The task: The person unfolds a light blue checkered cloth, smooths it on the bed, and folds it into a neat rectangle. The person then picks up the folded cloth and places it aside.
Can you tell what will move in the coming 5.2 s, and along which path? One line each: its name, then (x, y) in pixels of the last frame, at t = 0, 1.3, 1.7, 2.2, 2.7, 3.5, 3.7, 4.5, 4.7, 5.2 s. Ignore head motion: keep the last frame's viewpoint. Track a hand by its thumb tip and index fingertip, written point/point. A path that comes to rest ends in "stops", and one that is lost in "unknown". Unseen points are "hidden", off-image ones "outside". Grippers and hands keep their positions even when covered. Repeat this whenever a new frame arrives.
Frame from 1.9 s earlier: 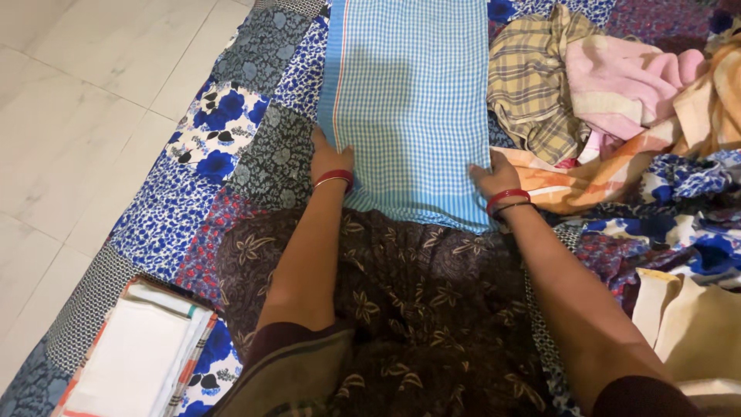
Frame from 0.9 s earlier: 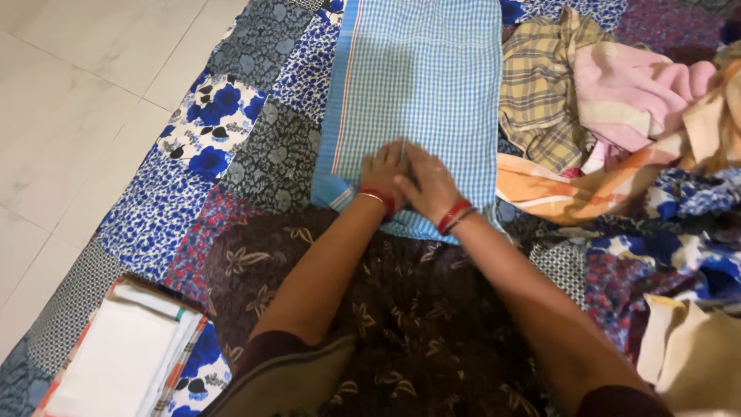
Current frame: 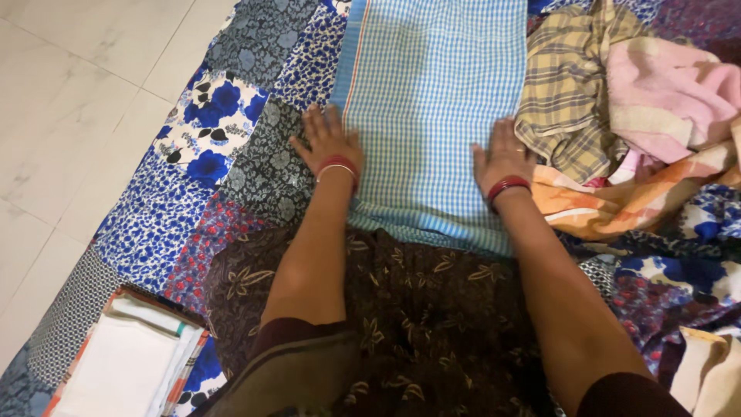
light blue checkered cloth: (431, 122) (446, 133) (442, 119) (437, 122) (445, 132) (437, 156) (432, 153) (441, 143) (445, 141) (439, 140)
left hand: (358, 132)/(335, 106) (430, 208)/(432, 175) (378, 143)/(354, 112) (366, 137)/(336, 105) (366, 158)/(366, 137) (383, 172)/(368, 146) (402, 154)/(398, 138) (364, 32)/(364, 24) (396, 33)/(394, 10) (455, 185)/(449, 173)
right hand: (469, 149)/(494, 120) (436, 210)/(439, 174) (494, 156)/(523, 131) (488, 156)/(514, 128) (512, 178)/(521, 151) (501, 163)/(507, 154) (487, 155)/(481, 139) (533, 47)/(539, 39) (520, 40)/(531, 16) (436, 105)/(432, 75)

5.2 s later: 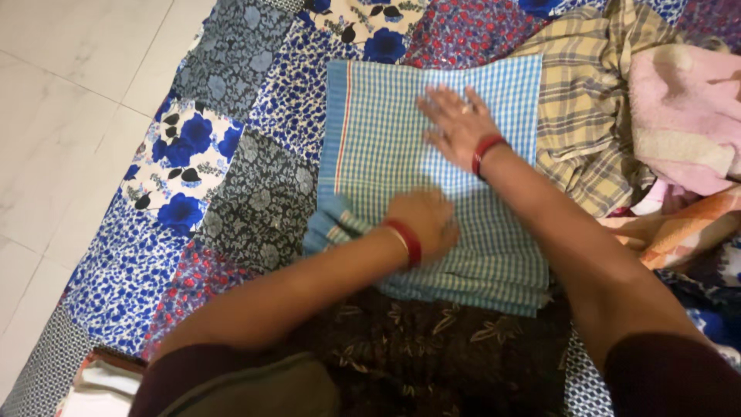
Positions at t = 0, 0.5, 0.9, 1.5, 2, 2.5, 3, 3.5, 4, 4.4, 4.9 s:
light blue checkered cloth: (431, 177) (438, 187) (430, 177) (426, 176) (413, 160) (406, 170) (418, 188) (404, 190) (484, 149) (469, 187) (520, 215)
left hand: (450, 230)/(444, 213) (438, 148)/(442, 110) (412, 139)/(384, 92) (407, 223)/(403, 184) (462, 155)/(484, 109) (523, 119)/(520, 117) (393, 103)/(397, 80) (384, 98)/(338, 64) (340, 109)/(330, 102) (323, 166)/(305, 155) (433, 218)/(436, 170)
right hand: (426, 138)/(419, 103) (442, 142)/(447, 98) (448, 168)/(466, 119) (501, 195)/(521, 186) (491, 207)/(528, 187) (493, 209)/(520, 187) (468, 232)/(495, 204) (440, 269)/(473, 225) (616, 189)/(633, 153) (508, 238)/(515, 194) (434, 205)/(437, 195)

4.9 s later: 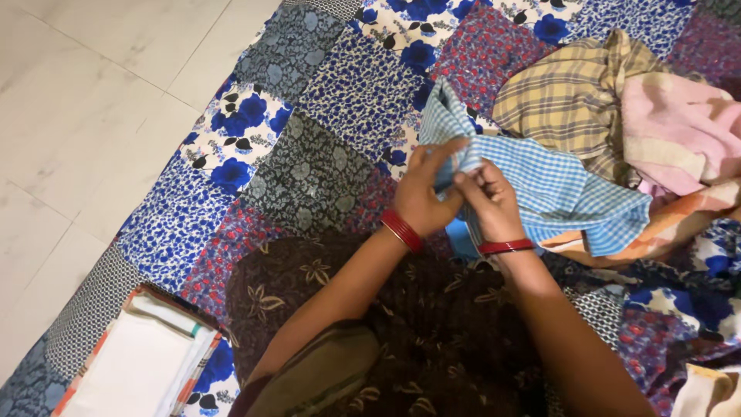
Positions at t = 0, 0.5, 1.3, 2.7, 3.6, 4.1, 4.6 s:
light blue checkered cloth: (527, 185) (528, 188) (485, 185) (594, 285) outside outside outside
left hand: (455, 184)/(462, 141) (431, 148)/(431, 118) (391, 117)/(386, 87) (491, 222)/(482, 199) (540, 342)/(545, 325) (558, 404)/(561, 376) (543, 410)/(544, 386)
right hand: (456, 177)/(458, 170) (468, 135)/(470, 145) (402, 116)/(402, 109) (506, 256)/(518, 243) (590, 412)/(608, 412) (575, 416)/outside (531, 390)/(602, 385)

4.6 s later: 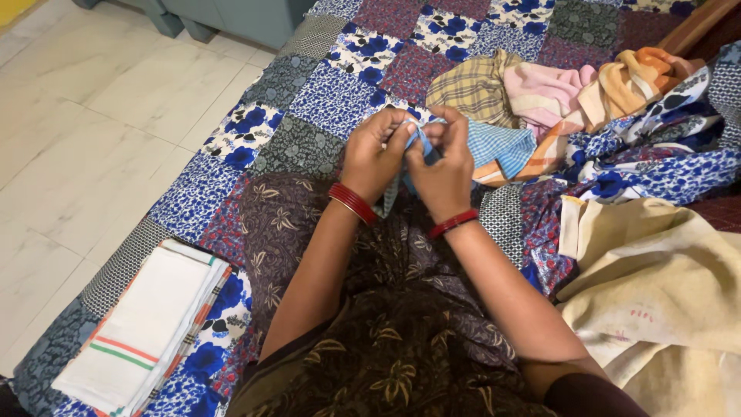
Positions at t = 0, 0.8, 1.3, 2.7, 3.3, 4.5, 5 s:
light blue checkered cloth: (484, 146) (470, 145) (471, 145) (391, 147) (389, 146) (403, 177) (412, 162)
left hand: (412, 127)/(413, 123) (388, 109)/(391, 103) (403, 126)/(402, 114) (328, 98)/(325, 89) (332, 101)/(331, 91) (412, 165)/(401, 143) (414, 151)/(411, 135)
right hand: (414, 141)/(435, 113) (408, 146)/(462, 108) (407, 141)/(413, 124) (398, 167)/(399, 147) (416, 152)/(414, 138) (415, 149)/(417, 150) (427, 152)/(431, 145)

